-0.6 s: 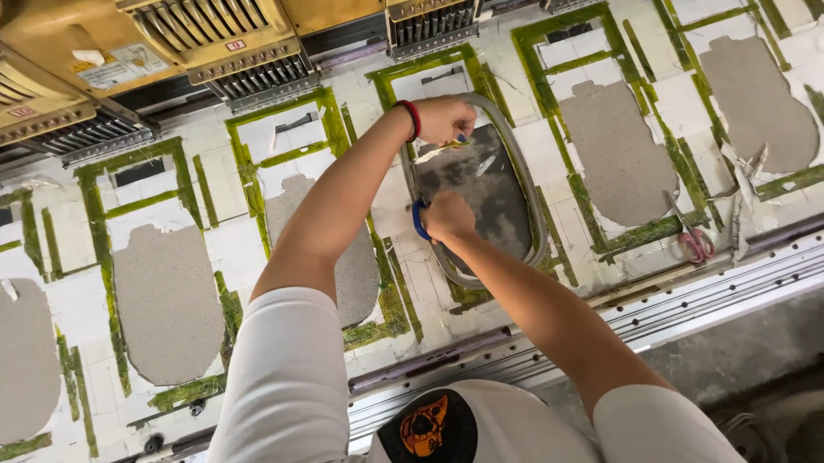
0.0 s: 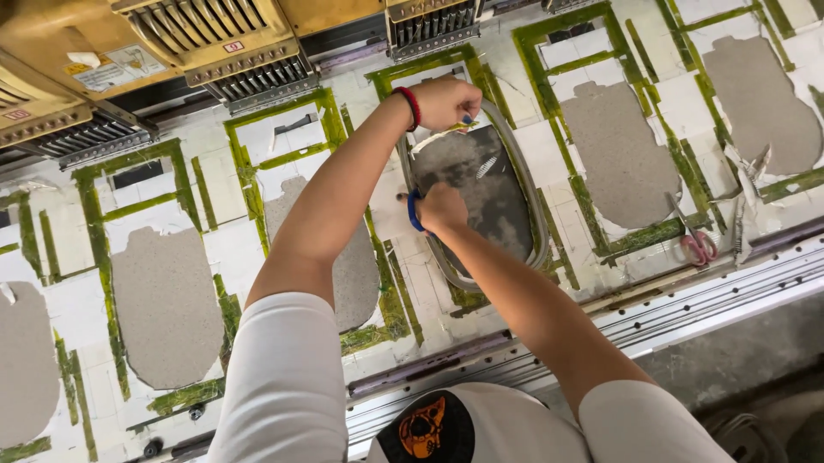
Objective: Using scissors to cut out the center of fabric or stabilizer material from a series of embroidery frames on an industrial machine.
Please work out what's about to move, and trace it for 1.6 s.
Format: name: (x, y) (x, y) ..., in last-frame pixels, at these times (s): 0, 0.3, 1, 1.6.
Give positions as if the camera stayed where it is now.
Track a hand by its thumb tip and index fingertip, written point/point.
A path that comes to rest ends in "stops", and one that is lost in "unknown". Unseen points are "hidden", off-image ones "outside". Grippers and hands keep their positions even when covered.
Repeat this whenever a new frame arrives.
blue-handled scissors: (415, 210) (407, 192) (417, 184) (494, 285)
small stabilizer scrap with yellow and blue bits: (462, 125) (467, 126) (476, 115) (470, 107)
left hand: (453, 109)/(466, 120) (457, 110)/(466, 122) (468, 103)/(473, 111) (466, 109)/(480, 101)
right hand: (396, 193)/(421, 222) (391, 174)/(408, 204) (398, 173)/(402, 185) (466, 274)/(480, 292)

